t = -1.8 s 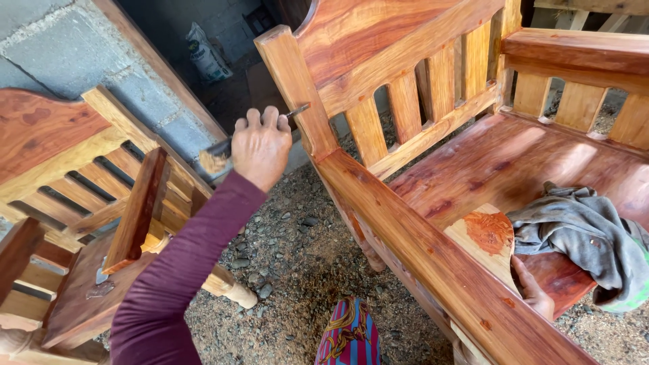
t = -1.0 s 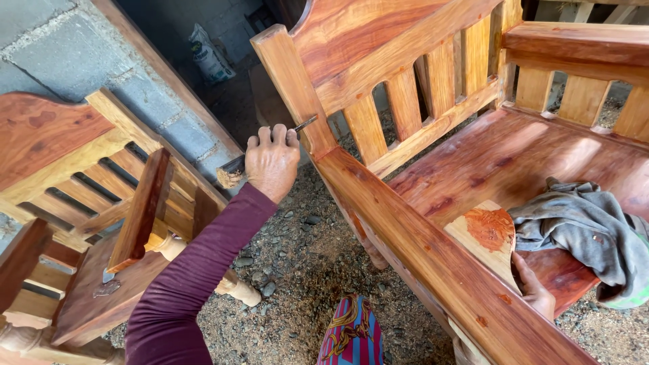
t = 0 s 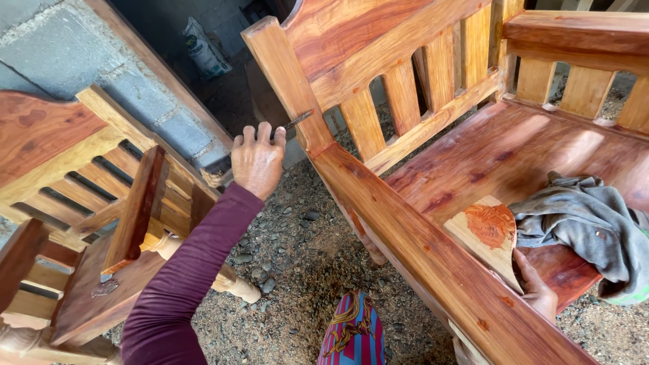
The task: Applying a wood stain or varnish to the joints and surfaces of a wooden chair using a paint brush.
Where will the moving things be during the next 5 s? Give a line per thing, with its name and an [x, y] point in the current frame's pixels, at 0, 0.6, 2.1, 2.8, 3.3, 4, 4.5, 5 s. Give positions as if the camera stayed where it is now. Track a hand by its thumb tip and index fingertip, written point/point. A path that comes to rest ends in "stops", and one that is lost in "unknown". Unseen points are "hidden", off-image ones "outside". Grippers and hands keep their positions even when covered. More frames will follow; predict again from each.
chisel with a dark, frayed handle: [258, 146] [266, 149] [246, 131] [249, 130] [264, 145] [360, 145] [461, 168] [473, 171]
left hand: [273, 146]/[279, 130] [283, 146]/[285, 131] [254, 135]/[264, 114] [258, 136]/[266, 112] [279, 136]/[286, 123] [376, 160]/[381, 158] [470, 183]/[468, 185] [485, 186]/[480, 186]
right hand: [494, 277]/[515, 251] [494, 274]/[515, 250] [494, 276]/[516, 251] [495, 275]/[517, 251] [492, 273]/[516, 250] [491, 269]/[512, 249] [483, 262]/[509, 241] [482, 260]/[508, 238]

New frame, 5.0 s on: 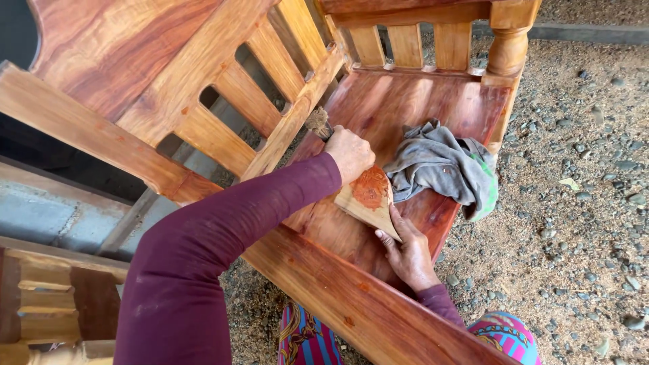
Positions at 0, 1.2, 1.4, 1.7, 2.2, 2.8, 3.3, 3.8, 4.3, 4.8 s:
chisel with a dark, frayed handle: [345, 150] [349, 153] [351, 154] [346, 156] [344, 152] [344, 147] [349, 153] [309, 153] outside [21, 154]
left hand: [359, 161]/[356, 162] [362, 161]/[362, 162] [363, 164]/[363, 164] [365, 162]/[363, 163] [366, 163]/[358, 160] [371, 165]/[358, 156] [363, 160]/[360, 161] [319, 150]/[325, 149] [20, 191]/[42, 163] [85, 159]/[85, 150]

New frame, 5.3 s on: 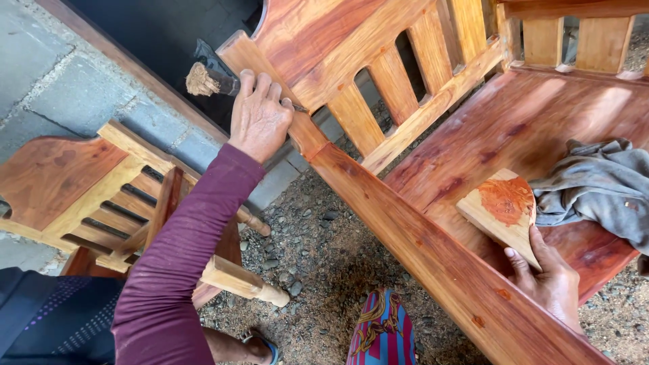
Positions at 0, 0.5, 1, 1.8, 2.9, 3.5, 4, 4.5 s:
chisel with a dark, frayed handle: [251, 93] [253, 93] [244, 87] [234, 83] [261, 155] [258, 158] [247, 141] [243, 139]
left hand: [280, 105]/[276, 106] [282, 106]/[280, 108] [276, 102]/[275, 104] [272, 97]/[272, 97] [272, 157]/[280, 133] [269, 161]/[277, 136] [263, 142]/[274, 124] [262, 145]/[272, 121]

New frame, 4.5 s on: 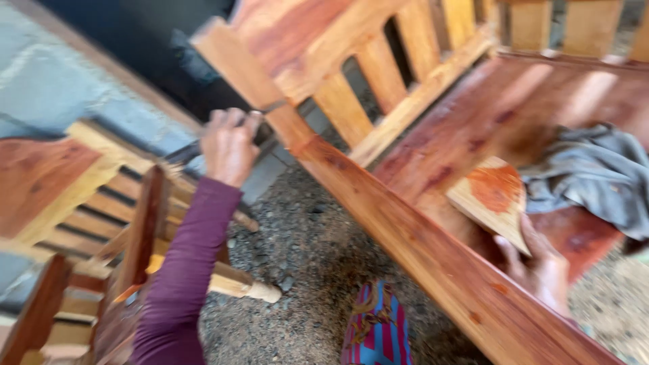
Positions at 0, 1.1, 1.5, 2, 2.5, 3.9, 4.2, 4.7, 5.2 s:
chisel with a dark, frayed handle: [225, 135] [462, 147] [464, 145] [473, 143] [466, 143] [226, 132] [229, 131] [240, 149] [258, 149]
left hand: [246, 141]/[256, 114] [485, 156]/[485, 161] [491, 160]/[488, 162] [495, 159]/[492, 159] [485, 152]/[488, 152] [235, 133]/[246, 101] [238, 130]/[250, 99] [254, 147]/[267, 119] [266, 150]/[277, 119]

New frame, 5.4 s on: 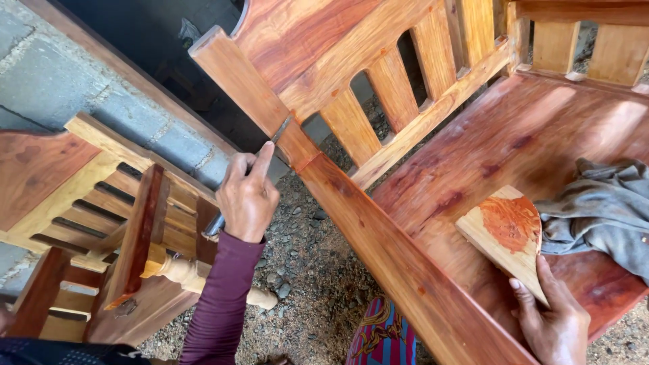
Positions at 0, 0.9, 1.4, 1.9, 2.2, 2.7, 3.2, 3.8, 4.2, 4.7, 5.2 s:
chisel with a dark, frayed handle: [248, 177] [245, 175] [242, 171] [240, 171] [235, 167] [259, 172] [269, 161] [270, 160] [272, 159] [282, 166] [275, 172]
left hand: [259, 176]/[270, 145] [259, 172]/[266, 146] [254, 171]/[263, 143] [252, 169]/[264, 143] [244, 162]/[258, 138] [266, 176]/[264, 144] [275, 170]/[270, 141] [276, 171]/[272, 142] [278, 162]/[274, 138] [283, 158]/[274, 136] [273, 160]/[275, 134]

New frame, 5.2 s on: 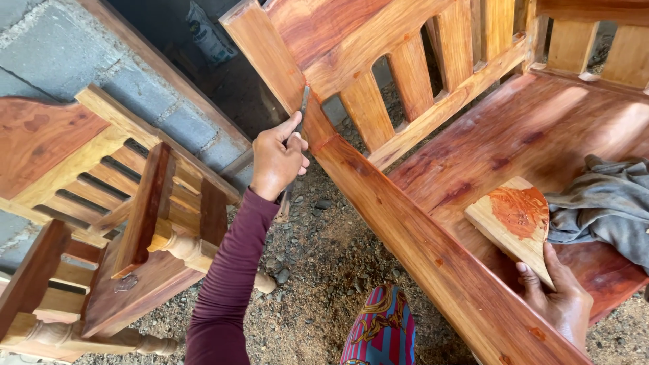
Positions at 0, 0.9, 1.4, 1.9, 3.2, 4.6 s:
chisel with a dark, frayed handle: [294, 150] [269, 140] [267, 136] [270, 134] [287, 94] [264, 41]
left hand: [294, 138]/[297, 112] [279, 139]/[287, 109] [278, 138]/[284, 107] [276, 137]/[285, 105] [313, 116]/[309, 112] [307, 67]/[298, 72]

